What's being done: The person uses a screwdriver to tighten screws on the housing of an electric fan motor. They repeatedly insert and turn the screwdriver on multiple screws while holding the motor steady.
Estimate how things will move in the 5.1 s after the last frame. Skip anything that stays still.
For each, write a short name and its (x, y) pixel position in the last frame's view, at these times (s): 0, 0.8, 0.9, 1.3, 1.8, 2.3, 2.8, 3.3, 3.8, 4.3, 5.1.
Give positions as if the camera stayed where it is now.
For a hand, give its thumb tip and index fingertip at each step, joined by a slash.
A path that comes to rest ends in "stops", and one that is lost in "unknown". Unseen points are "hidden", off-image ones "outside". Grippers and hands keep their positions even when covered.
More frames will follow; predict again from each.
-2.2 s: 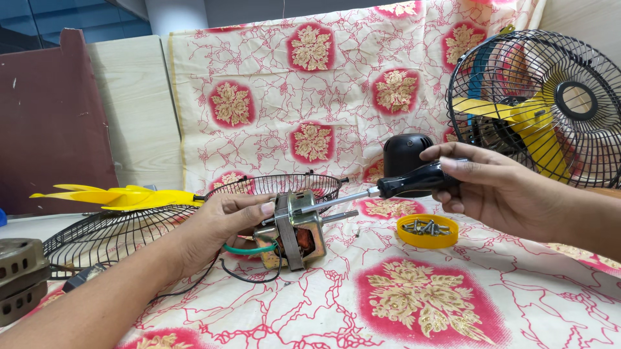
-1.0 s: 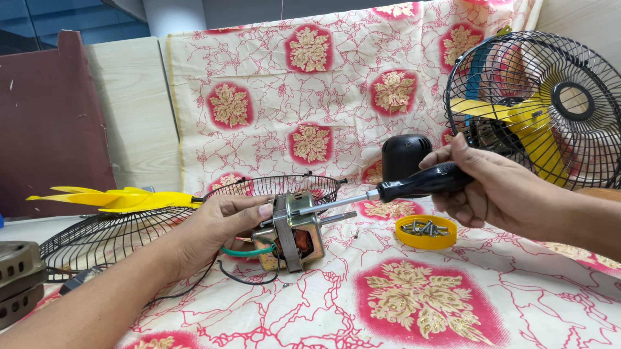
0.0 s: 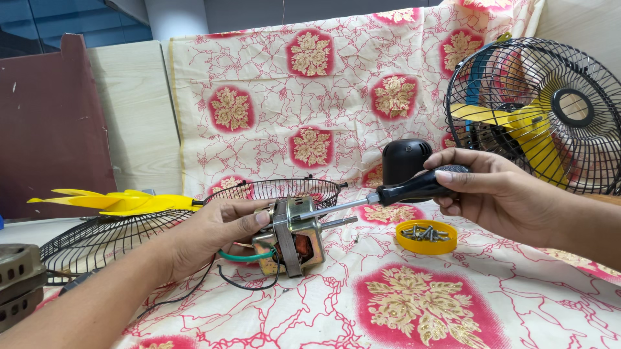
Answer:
black-handled screwdriver: (387, 195) (428, 169) (456, 172) (430, 221) (404, 212) (455, 221) (460, 212) (398, 165) (391, 176) (390, 178) (396, 173)
long silver screw: hidden hidden hidden hidden (299, 216) (349, 211) (359, 184) (358, 185) (354, 192) (356, 198) (359, 192)
left hand: (264, 216)/(284, 213) (260, 225)/(281, 209) (259, 227)/(279, 209) (262, 229)/(261, 217) (258, 236)/(270, 220) (266, 235)/(272, 233) (348, 194)/(345, 190) (347, 193)/(351, 173) (348, 198)/(353, 181) (346, 202)/(352, 194) (352, 190)/(356, 181)
right hand: (444, 174)/(430, 167) (470, 121)/(454, 126) (459, 114)/(452, 123) (322, 229)/(333, 221) (304, 224)/(319, 215) (359, 220)/(380, 219) (372, 188)/(372, 182) (372, 190)/(367, 179) (368, 202)/(368, 190) (371, 205)/(375, 192) (367, 201)/(375, 186)

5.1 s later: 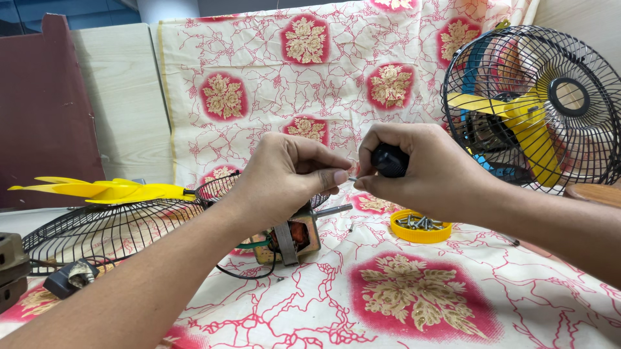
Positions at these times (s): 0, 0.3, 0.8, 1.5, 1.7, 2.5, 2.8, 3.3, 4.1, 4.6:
left hand: (345, 177)/(349, 169) (342, 171)/(349, 170) (342, 178)/(348, 163) (346, 174)/(339, 175) (352, 184)/(338, 180) (340, 175)/(338, 175) (343, 182)/(345, 174) (341, 196)/(344, 182) (354, 194)/(351, 175) (333, 168)/(339, 158)
right hand: (359, 188)/(369, 174) (360, 187)/(368, 175) (356, 186)/(367, 176) (362, 181)/(372, 169) (365, 179)/(373, 166) (366, 181)/(374, 166) (364, 185)/(374, 168) (366, 191)/(374, 176) (365, 193)/(375, 178) (370, 191)/(381, 170)

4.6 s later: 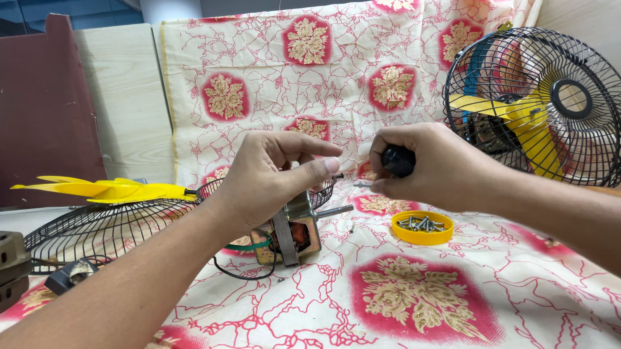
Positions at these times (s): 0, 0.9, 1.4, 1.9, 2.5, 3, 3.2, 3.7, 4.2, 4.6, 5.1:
black-handled screwdriver: (398, 161) (497, 207) (501, 201) (516, 179) (389, 164) (381, 183) stops
left hand: (335, 168)/(341, 159) (280, 187)/(262, 225) (289, 192)/(292, 210) (284, 228)/(304, 214) (287, 239)/(289, 190) (295, 234)/(292, 195) (296, 230)/(291, 195) (299, 221)/(289, 199) (299, 221)/(290, 200) (297, 221)/(291, 197) (298, 228)/(296, 199)
right hand: (372, 192)/(383, 170) (403, 216)/(417, 203) (408, 181)/(405, 178) (440, 119)/(450, 144) (439, 122)/(429, 141) (433, 147)/(424, 165) (432, 147)/(423, 164) (433, 148)/(422, 167) (431, 143)/(416, 168) (417, 149)/(438, 188) (428, 155)/(427, 181)

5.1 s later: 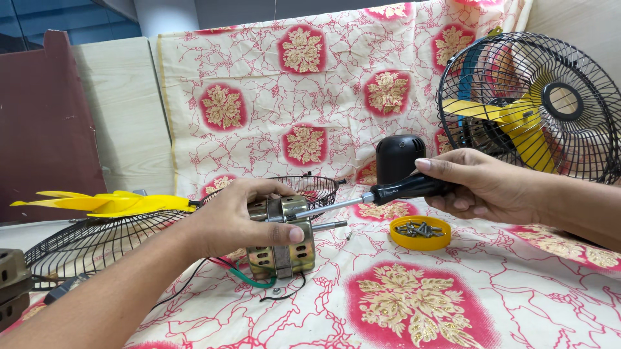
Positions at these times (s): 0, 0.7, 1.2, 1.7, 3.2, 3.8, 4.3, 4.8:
left hand: (297, 239)/(295, 208) (293, 236)/(289, 205) (262, 226)/(289, 196) (262, 223)/(287, 193) (259, 218)/(287, 194) stops
right hand: (427, 160)/(427, 187) (444, 140)/(411, 152) (430, 173)/(411, 156) (444, 181)/(428, 158) (425, 156)/(421, 166) (428, 153)/(411, 164) (429, 145)/(412, 176) (429, 148)/(399, 173)

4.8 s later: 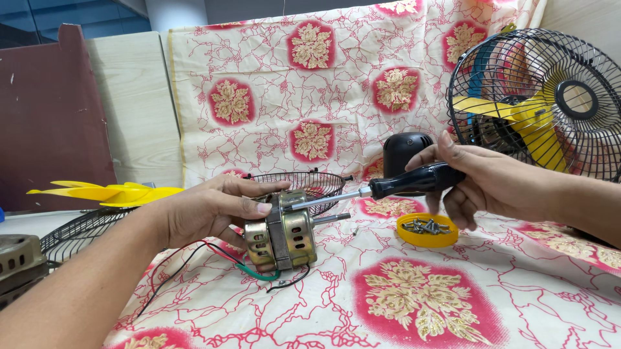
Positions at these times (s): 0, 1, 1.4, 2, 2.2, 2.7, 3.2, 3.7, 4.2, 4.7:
right hand: (438, 143)/(407, 169) (444, 173)/(425, 151) (442, 160)/(423, 157) (436, 161)/(419, 150) (443, 166)/(426, 157) (432, 173)/(414, 148) (437, 158)/(422, 158) (438, 166)/(423, 157) (440, 173)/(423, 156) (439, 177)/(425, 152)

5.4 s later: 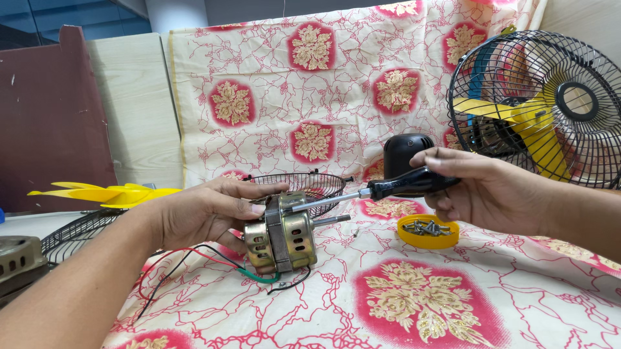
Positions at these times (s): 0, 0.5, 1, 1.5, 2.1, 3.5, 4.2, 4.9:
right hand: (441, 164)/(422, 167) (435, 171)/(414, 163) (439, 165)/(418, 165) (433, 159)/(409, 166) (435, 157)/(416, 164) (436, 152)/(405, 164) (439, 157)/(413, 165) (436, 165)/(414, 150)

